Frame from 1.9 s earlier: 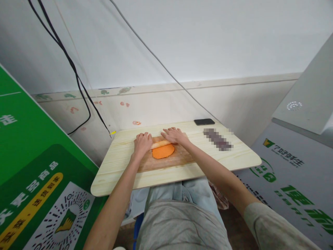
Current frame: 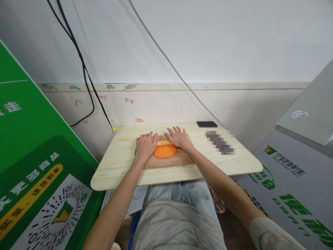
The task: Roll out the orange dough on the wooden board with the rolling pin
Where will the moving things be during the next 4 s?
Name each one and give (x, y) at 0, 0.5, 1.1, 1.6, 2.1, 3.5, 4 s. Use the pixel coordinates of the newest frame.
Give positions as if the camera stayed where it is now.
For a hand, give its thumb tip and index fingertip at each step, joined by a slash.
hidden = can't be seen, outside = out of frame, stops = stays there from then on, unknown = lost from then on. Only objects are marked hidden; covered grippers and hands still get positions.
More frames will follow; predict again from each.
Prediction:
wooden rolling pin: (163, 142) (163, 145) (160, 151) (159, 152) (162, 147) (159, 149) (163, 149)
left hand: (156, 134)/(153, 133) (154, 133)/(153, 135) (148, 132)/(150, 136) (139, 135)/(146, 138) (153, 134)/(154, 139) (156, 134)/(155, 138) (156, 136)/(156, 136)
right hand: (165, 133)/(168, 128) (171, 139)/(173, 132) (171, 150)/(175, 140) (171, 154)/(174, 143) (170, 142)/(175, 136) (169, 147)/(172, 138) (171, 141)/(168, 134)

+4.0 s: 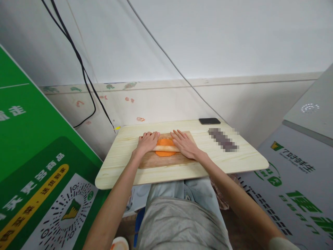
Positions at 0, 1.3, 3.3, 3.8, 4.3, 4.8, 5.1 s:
wooden rolling pin: (165, 148) (166, 154) (166, 148) (165, 143) stops
left hand: (158, 135)/(157, 135) (154, 144)/(155, 139) (157, 135)/(156, 135) (158, 130)/(157, 134) (159, 130)/(157, 135) (156, 127)/(155, 131) (156, 128)/(155, 132)
right hand: (173, 140)/(170, 133) (176, 146)/(175, 139) (170, 138)/(171, 137) (169, 135)/(170, 134) (168, 135)/(172, 133) (170, 130)/(174, 130) unknown

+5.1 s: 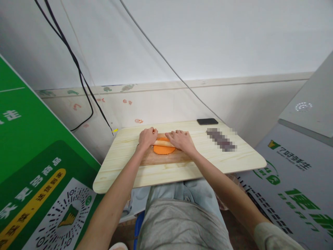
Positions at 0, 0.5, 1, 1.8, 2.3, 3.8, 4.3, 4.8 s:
wooden rolling pin: (163, 143) (164, 141) (165, 141) (162, 147) (163, 144) (166, 146) (163, 149) (164, 152)
left hand: (154, 129)/(154, 133) (154, 128)/(154, 133) (154, 128)/(154, 133) (157, 135)/(156, 136) (157, 132)/(156, 133) (158, 137)/(156, 136) (149, 135)/(153, 139) (154, 144)/(154, 139)

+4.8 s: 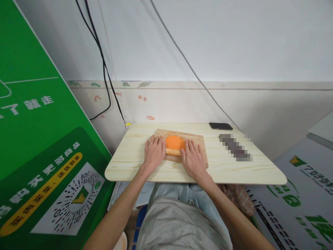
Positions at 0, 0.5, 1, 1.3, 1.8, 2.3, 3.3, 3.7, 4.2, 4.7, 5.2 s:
wooden rolling pin: (173, 152) (174, 145) (174, 147) (173, 150) (173, 149) (172, 143) (180, 125) stops
left hand: (164, 142)/(164, 138) (166, 133)/(166, 129) (166, 138)/(166, 131) (165, 140)/(165, 133) (166, 140)/(166, 132) (159, 127)/(159, 125) (166, 131)/(167, 128) (170, 138)/(174, 132) (165, 133)/(167, 127) (167, 133)/(168, 129) (168, 135)/(169, 131)
right hand: (183, 149)/(185, 140) (183, 138)/(184, 135) (182, 142)/(183, 137) (182, 146)/(183, 138) (182, 144)/(182, 139) (182, 134)/(182, 137) (186, 133)/(186, 131) stops

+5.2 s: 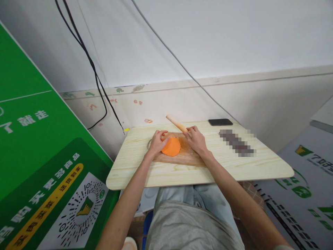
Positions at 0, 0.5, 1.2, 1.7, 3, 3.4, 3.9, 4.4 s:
wooden rolling pin: (178, 125) (178, 125) (179, 125) (178, 125) (173, 141) (174, 144) (173, 147) (173, 149)
orange dough: (171, 146) (169, 148) (170, 138) (174, 141) (175, 143) stops
left hand: (167, 137)/(168, 132) (168, 139)/(168, 133) (166, 134)/(163, 127) (168, 133)/(166, 136) (164, 135)/(166, 133) (164, 139)/(165, 135) (164, 143)/(166, 139) (163, 145)/(164, 140)
right hand: (185, 132)/(186, 130) (185, 132)/(185, 130) (185, 132)/(185, 130) (185, 132)/(185, 130) (180, 137)/(180, 134) (181, 141)/(181, 136) (181, 147)/(181, 138) (181, 151)/(181, 141)

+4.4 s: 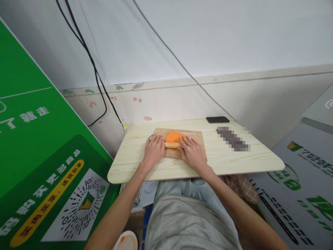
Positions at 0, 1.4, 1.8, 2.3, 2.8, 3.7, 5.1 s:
wooden rolling pin: (172, 145) (172, 142) (171, 145) (171, 153) (171, 152) (171, 141) (172, 148)
orange dough: (173, 140) (173, 145) stops
left hand: (163, 142)/(163, 137) (163, 135)/(162, 136) (163, 139)/(162, 139) (162, 150)/(162, 143) (162, 150)/(162, 143) (162, 131)/(162, 130) (162, 143)/(161, 135)
right hand: (179, 146)/(180, 138) (178, 134)/(179, 135) (178, 139)/(177, 137) (179, 152)/(177, 143) (178, 153)/(176, 144) (177, 130)/(176, 127) (179, 142)/(179, 134)

